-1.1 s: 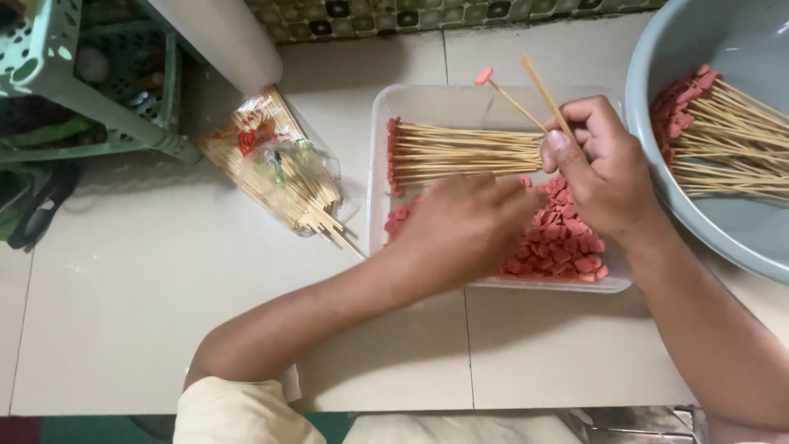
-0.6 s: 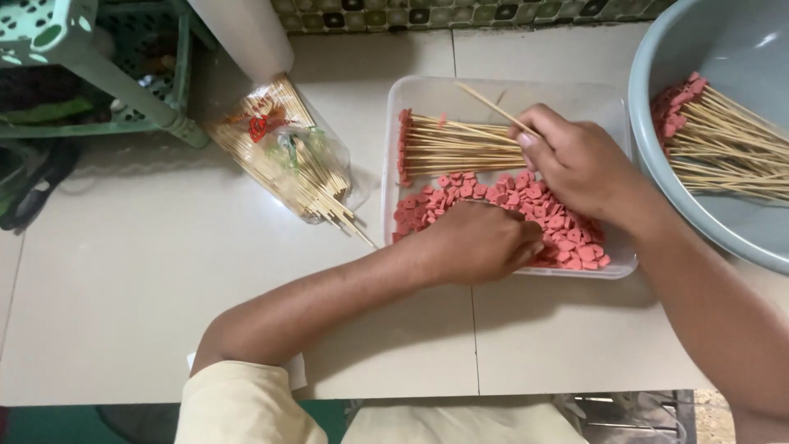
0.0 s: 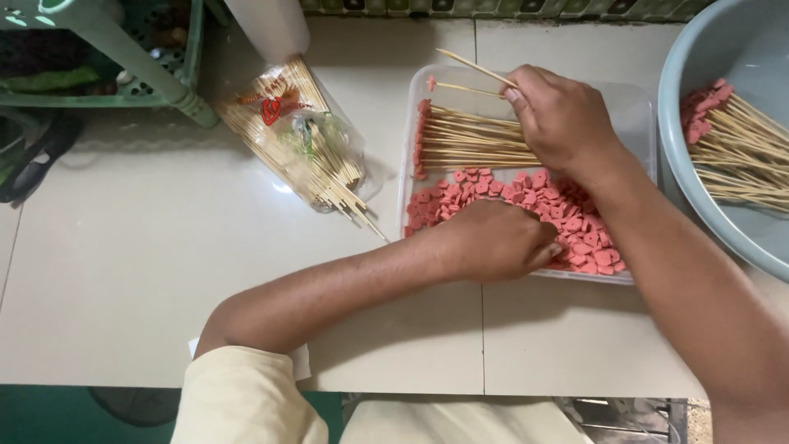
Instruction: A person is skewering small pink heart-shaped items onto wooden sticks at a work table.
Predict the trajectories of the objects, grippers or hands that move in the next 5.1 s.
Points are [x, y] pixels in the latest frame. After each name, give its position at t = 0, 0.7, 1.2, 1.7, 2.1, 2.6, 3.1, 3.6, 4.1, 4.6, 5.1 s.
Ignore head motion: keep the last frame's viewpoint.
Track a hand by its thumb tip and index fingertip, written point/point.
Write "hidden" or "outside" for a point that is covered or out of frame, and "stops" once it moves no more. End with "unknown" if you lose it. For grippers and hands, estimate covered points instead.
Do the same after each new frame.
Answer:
pair of wooden skewers: [503, 80] [489, 89] [493, 84] [508, 76] [556, 87] [539, 146] [530, 154] [530, 157] [528, 152] stops
left hand: [564, 248]/[528, 253] [559, 248]/[529, 251] [559, 249]/[528, 253] [557, 245]/[522, 250] [551, 242]/[524, 242] [499, 209]/[522, 206] [500, 226]/[529, 219] [502, 237]/[506, 249] [483, 235]/[494, 253] [487, 245]/[494, 250] [499, 251]/[494, 240]
right hand: [510, 94]/[512, 93] [505, 98]/[500, 94] [505, 95]/[502, 91] [514, 89]/[510, 89] [559, 105]/[550, 107] [539, 155]/[531, 163] [539, 164]/[532, 159] [538, 167]/[527, 158] [538, 165]/[529, 158] [538, 165]/[528, 165] [546, 162]/[527, 157]

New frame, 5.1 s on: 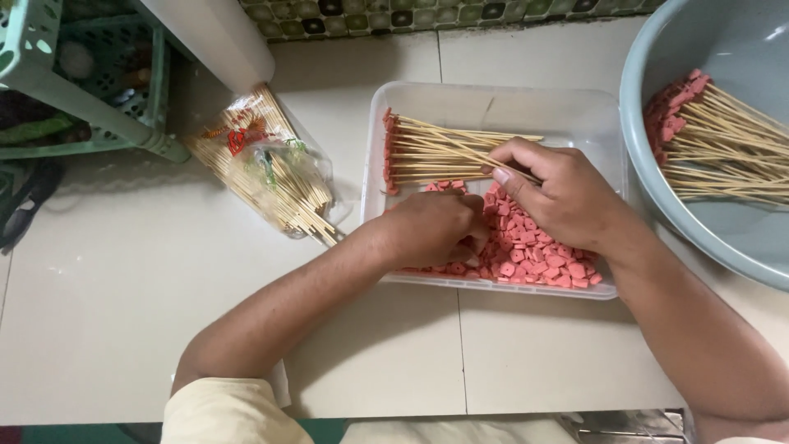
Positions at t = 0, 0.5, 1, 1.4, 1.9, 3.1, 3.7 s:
pair of wooden skewers: [489, 160] [489, 156] [494, 155] [529, 122] [524, 131] stops
small pink heart-shaped piece: hidden hidden hidden [475, 113] [453, 89] [456, 84] [460, 84]
left hand: [471, 264]/[465, 253] [476, 259]/[480, 248] [490, 241]/[506, 229] [476, 121]/[483, 106] [454, 99]/[450, 83] [453, 100]/[449, 81] [458, 104]/[453, 91]
right hand: [503, 173]/[485, 169] [503, 172]/[484, 164] [502, 167]/[486, 160] [533, 140]/[518, 141] [524, 147]/[533, 141] stops

